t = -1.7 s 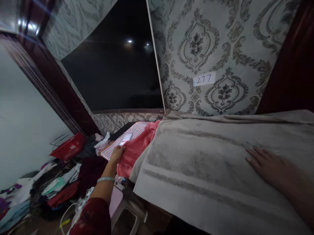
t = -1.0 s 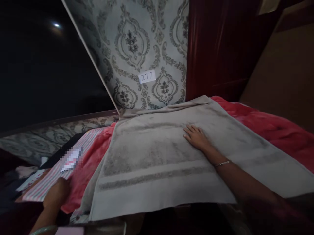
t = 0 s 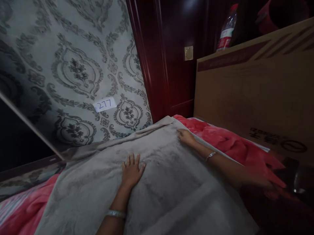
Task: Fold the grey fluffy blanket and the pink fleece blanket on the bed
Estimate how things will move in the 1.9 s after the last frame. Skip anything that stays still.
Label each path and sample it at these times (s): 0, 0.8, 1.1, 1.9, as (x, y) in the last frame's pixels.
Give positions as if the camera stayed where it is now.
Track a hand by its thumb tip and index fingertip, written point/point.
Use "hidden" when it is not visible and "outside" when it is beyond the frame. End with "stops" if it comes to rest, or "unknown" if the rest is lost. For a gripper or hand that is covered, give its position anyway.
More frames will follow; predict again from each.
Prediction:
grey fluffy blanket: (150, 180) (148, 168) (149, 173) (139, 181)
right hand: (179, 136)/(175, 131) (178, 122)/(178, 123) (179, 124)/(180, 126) (209, 144)/(211, 144)

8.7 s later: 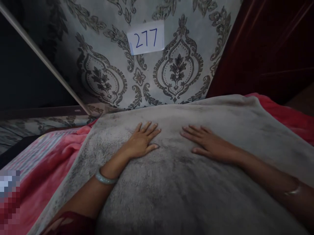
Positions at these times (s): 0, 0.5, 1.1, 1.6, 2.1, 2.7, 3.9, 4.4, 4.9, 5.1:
grey fluffy blanket: (179, 170) (182, 179) (183, 184) (188, 194) (203, 213) (201, 217) (192, 209) (195, 199) (194, 199) (190, 198)
left hand: (156, 142)/(158, 128) (127, 126)/(125, 121) (174, 167)/(172, 149) (102, 174)/(100, 158) outside/(159, 205) outside/(99, 221) outside (99, 184)/(97, 167) (99, 166)/(95, 154) (98, 156)/(96, 146)
right hand: (193, 144)/(184, 128) (243, 125)/(243, 118) (221, 152)/(217, 138) (302, 164)/(295, 151) outside/(207, 197) outside/(256, 214) (243, 233)/(226, 188) (241, 227)/(226, 188) (238, 229)/(225, 187) (239, 225)/(227, 187)

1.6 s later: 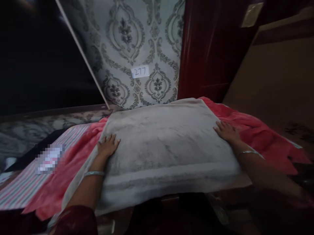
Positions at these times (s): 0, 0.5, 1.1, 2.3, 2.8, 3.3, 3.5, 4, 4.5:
grey fluffy blanket: (164, 147) (168, 147) (166, 146) (162, 144) (166, 145) (167, 147) (165, 147) (159, 141) (156, 136)
left hand: (119, 139)/(115, 134) (149, 160)/(149, 148) (126, 166)/(120, 156) (98, 170)/(92, 162) (117, 144)/(114, 139) (116, 138)/(112, 134) (114, 134)/(111, 130) (99, 132)/(103, 131) (103, 134)/(104, 132)
right hand: (214, 127)/(216, 123) (176, 154)/(172, 144) (194, 154)/(191, 146) (186, 155)/(183, 142) (185, 153)/(183, 142) (184, 154)/(183, 143) (185, 152)/(184, 142) (114, 157)/(108, 150) (115, 128)/(113, 124)

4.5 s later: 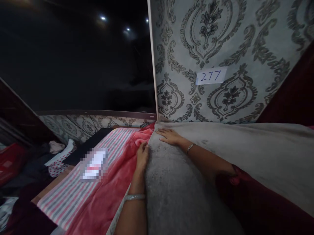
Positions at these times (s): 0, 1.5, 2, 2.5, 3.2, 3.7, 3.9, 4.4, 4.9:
grey fluffy blanket: (226, 173) (230, 185) (221, 188) (225, 187) (232, 183) (232, 183) (234, 179) (235, 184) (237, 187)
left hand: (147, 146)/(148, 142) (150, 146)/(151, 141) (170, 155)/(169, 144) (167, 150)/(164, 140) (168, 147)/(163, 137) (178, 151)/(172, 142) (190, 162)/(183, 149) stops
right hand: (160, 139)/(156, 133) (180, 137)/(178, 129) (236, 139)/(235, 132) (276, 158)/(268, 148) outside outside outside outside unknown

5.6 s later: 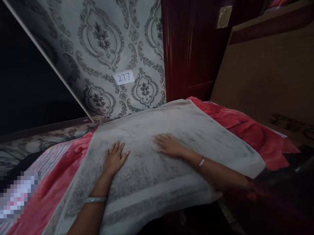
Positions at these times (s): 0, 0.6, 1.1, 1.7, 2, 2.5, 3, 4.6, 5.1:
right hand: (157, 151)/(153, 141) (165, 145)/(161, 135) (150, 138)/(151, 131) (146, 150)/(145, 142) (137, 157)/(135, 148) (147, 140)/(146, 134) (95, 206)/(86, 194) (156, 128)/(157, 123) (158, 143)/(155, 136)

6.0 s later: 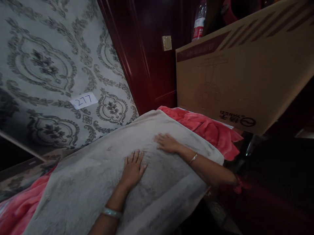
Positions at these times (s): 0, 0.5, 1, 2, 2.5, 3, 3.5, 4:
grey fluffy blanket: (135, 170) (133, 171) (141, 177) (147, 171) (145, 175) (144, 174) (141, 178) (138, 181)
left hand: (143, 163)/(142, 152) (145, 164)/(144, 153) (146, 168)/(139, 157) (74, 196)/(75, 185) (76, 199)/(73, 192) (72, 202)/(69, 196) (71, 202)/(68, 196) (69, 200)/(66, 195)
right hand: (158, 147)/(154, 140) (167, 136)/(166, 129) (169, 142)/(167, 136) (170, 143)/(168, 136) (170, 143)/(169, 136) (151, 154)/(150, 146) (132, 178)/(127, 167) (146, 164)/(142, 154)

